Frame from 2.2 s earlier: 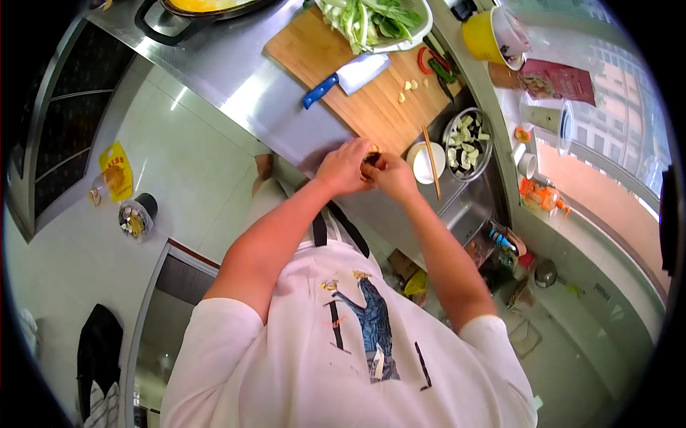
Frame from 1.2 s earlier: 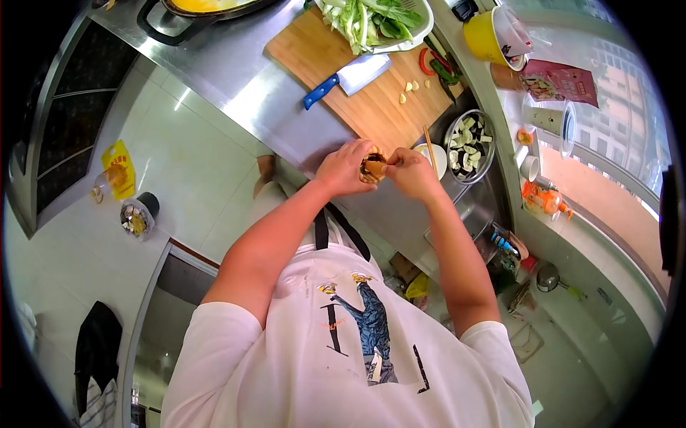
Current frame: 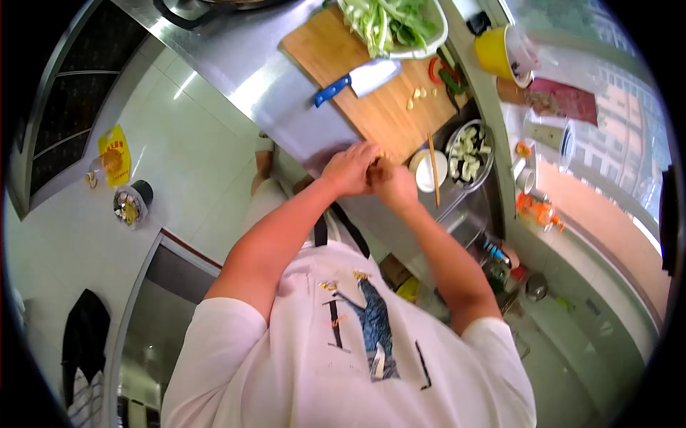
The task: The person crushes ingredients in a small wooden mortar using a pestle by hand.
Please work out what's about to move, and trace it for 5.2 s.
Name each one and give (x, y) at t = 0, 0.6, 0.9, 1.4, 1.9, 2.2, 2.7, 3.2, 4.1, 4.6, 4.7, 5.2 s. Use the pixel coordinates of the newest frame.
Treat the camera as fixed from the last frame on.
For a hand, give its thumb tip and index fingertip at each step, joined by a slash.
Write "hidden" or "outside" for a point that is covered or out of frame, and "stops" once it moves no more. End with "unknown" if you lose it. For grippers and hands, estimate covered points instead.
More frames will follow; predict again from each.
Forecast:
right hand: (372, 172)/(378, 168) (387, 182)/(394, 180) (383, 175)/(389, 173) (376, 178)/(380, 175) (376, 169)/(381, 169) (378, 174)/(384, 171) (379, 174)/(386, 173) (389, 179)/(392, 177) (379, 170)/(384, 169) (387, 174)/(393, 169) (378, 173)/(385, 169) (375, 172)/(381, 170)

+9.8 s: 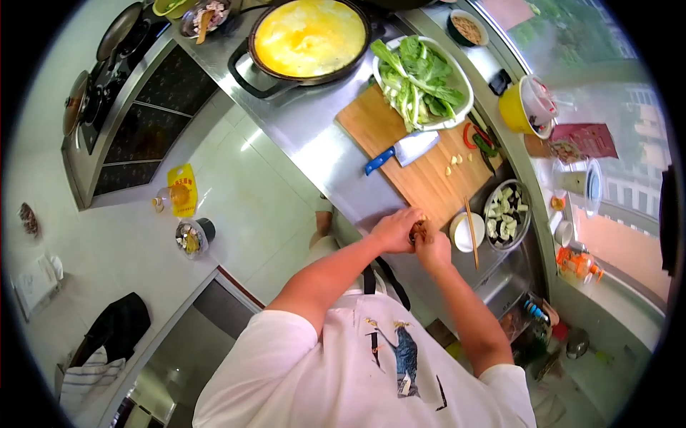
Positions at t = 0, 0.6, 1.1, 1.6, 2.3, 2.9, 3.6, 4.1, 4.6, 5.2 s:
right hand: (418, 232)/(421, 229) (418, 235)/(425, 229) (421, 234)/(425, 231) (424, 236)/(428, 233) (418, 235)/(428, 235) (425, 236)/(432, 232) (421, 242)/(424, 239) (422, 248)/(428, 244) (422, 235)/(427, 234) (424, 242)/(429, 242)

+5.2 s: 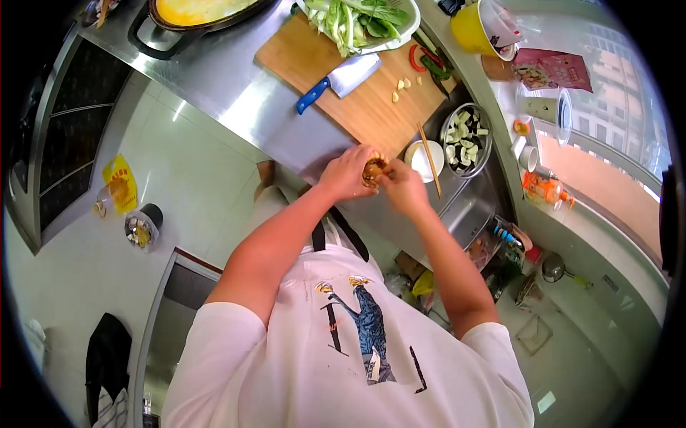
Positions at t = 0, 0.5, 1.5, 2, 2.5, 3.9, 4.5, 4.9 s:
wooden pestle: (376, 171) (371, 174) (370, 168) (375, 171) (373, 167) (368, 167) stops
small wooden mortar: (373, 172) (372, 170) (370, 167) (372, 168) (369, 168) (365, 165) stops
right hand: (379, 178)/(385, 177) (370, 176)/(377, 173) (368, 177)/(376, 175) (378, 175)/(384, 172) (374, 169)/(379, 165) (375, 168)/(373, 163) (371, 168)/(370, 163) (372, 173)/(370, 168)

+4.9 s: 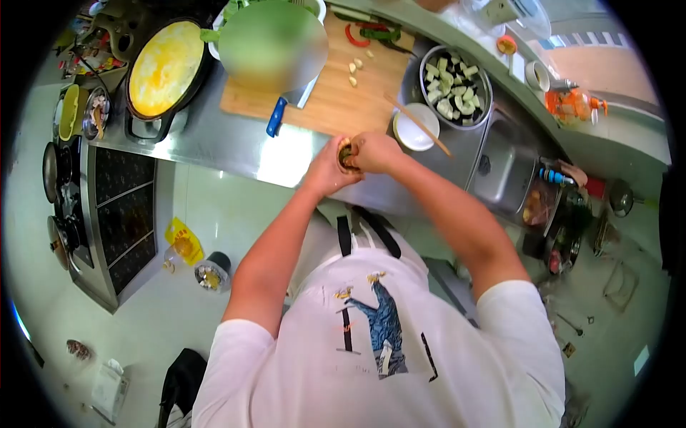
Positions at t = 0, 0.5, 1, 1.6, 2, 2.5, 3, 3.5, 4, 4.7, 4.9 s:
wooden pestle: (350, 159) (352, 159) (371, 157) (371, 157) (371, 157) (354, 161) (348, 154) (341, 165) stops
left hand: (362, 182)/(346, 139) (358, 180)/(335, 130) (477, 154)/(472, 133) (509, 211)/(517, 169) (483, 211)/(485, 193) (353, 177)/(328, 143) (358, 177)/(336, 139) (360, 172)/(335, 144) (367, 168)/(332, 141) stops
right hand: (357, 162)/(357, 158) (351, 160)/(355, 150) (523, 180)/(499, 186) (549, 199)/(538, 187) (501, 188)/(499, 185) (356, 164)/(365, 154) (352, 160)/(356, 149) (337, 163)/(338, 159) (333, 157)/(343, 153) (328, 152)/(339, 147) (331, 159)/(341, 153)

